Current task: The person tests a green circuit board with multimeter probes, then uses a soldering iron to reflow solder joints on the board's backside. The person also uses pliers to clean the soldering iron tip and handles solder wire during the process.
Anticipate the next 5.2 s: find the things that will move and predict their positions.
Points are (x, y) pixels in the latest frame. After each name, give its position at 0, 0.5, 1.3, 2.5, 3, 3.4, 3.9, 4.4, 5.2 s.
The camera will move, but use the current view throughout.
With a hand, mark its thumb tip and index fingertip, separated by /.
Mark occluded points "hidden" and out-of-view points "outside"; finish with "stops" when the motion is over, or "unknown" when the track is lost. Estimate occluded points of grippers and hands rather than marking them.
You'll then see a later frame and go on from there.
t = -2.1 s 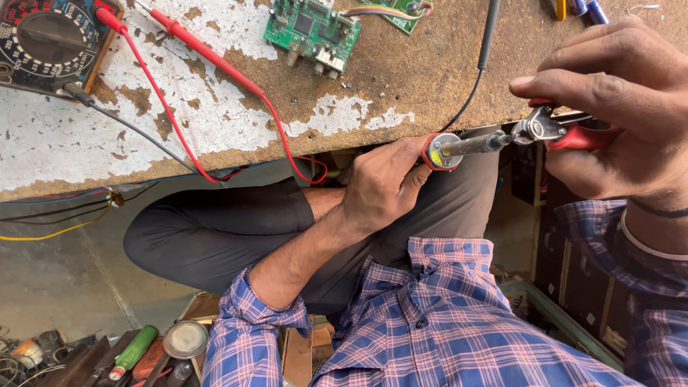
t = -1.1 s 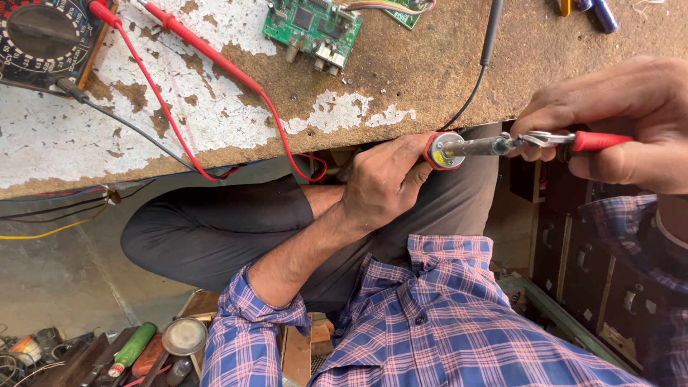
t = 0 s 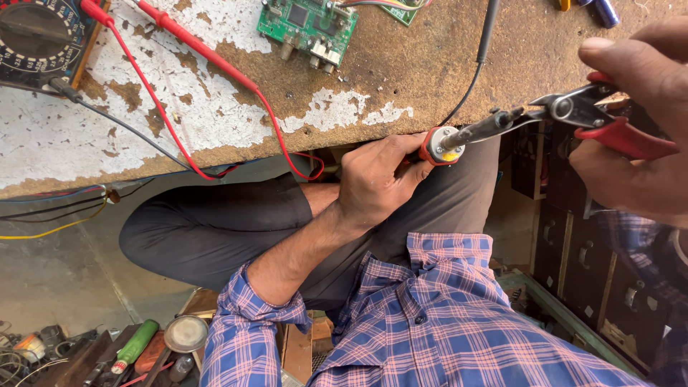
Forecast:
red-handled soldering iron: (443, 145) (446, 147) (445, 145) (443, 148) (448, 145) (450, 144) (450, 144) (446, 141) (457, 147)
red-handled cutting pliers: (597, 114) (596, 119) (594, 116) (584, 125) (602, 119) (605, 112) (601, 116) hidden hidden
left hand: (440, 161)/(428, 137) (437, 161)/(425, 138) (436, 160)/(426, 137) (439, 162)/(428, 136) (439, 161)/(428, 137) (438, 162)/(429, 136) (441, 163)/(431, 135) (445, 163)/(431, 139) (464, 200)/(455, 168)
right hand: (595, 130)/(596, 51) (596, 148)/(602, 50) (594, 146)/(595, 60) (598, 134)/(555, 90) (604, 136)/(600, 77) (608, 128)/(618, 80) (581, 147)/(572, 104) (572, 121)/(566, 80) (488, 198)/(468, 198)

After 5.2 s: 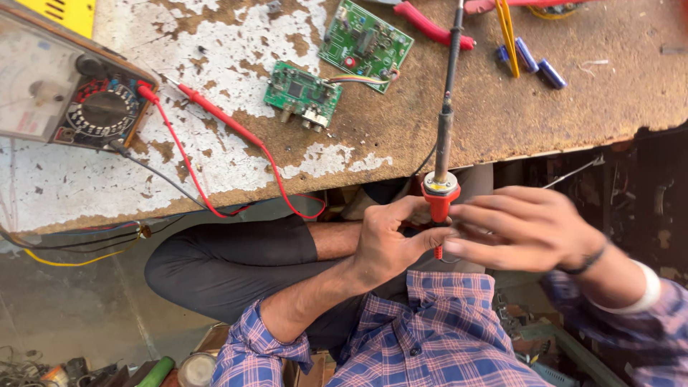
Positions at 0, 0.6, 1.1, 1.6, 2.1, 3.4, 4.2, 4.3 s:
red-handled soldering iron: (440, 188) (641, 29) (589, 56) (547, 78) (513, 97) (509, 94) (479, 196) (447, 226)
small green circuit board with RCA jacks: (303, 94) (303, 94) (303, 94) (303, 94) (303, 94) (284, 141) (350, 157) (351, 154)
left hand: (448, 234)/(440, 206) (422, 224)/(410, 193) (307, 162)/(300, 153) (294, 154)/(277, 140) (290, 151)/(260, 124) (276, 142)/(255, 143) (333, 162)/(324, 156) (335, 163)/(328, 156)
right hand: (467, 232)/(446, 231) (615, 70)/(592, 58) outside/(605, 17) unknown

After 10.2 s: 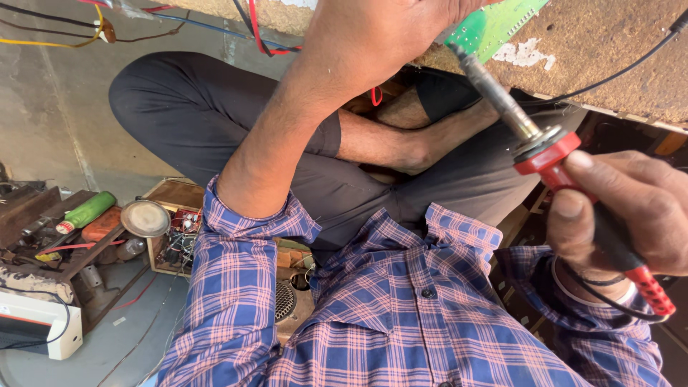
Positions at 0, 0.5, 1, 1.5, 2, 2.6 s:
red-handled soldering iron: (546, 152) (669, 104) outside outside outside (593, 142)
small green circuit board with RCA jacks: hidden outside outside outside (519, 18) (509, 1)
right hand: (579, 184)/(595, 156) outside outside outside outside (603, 190)/(632, 150)

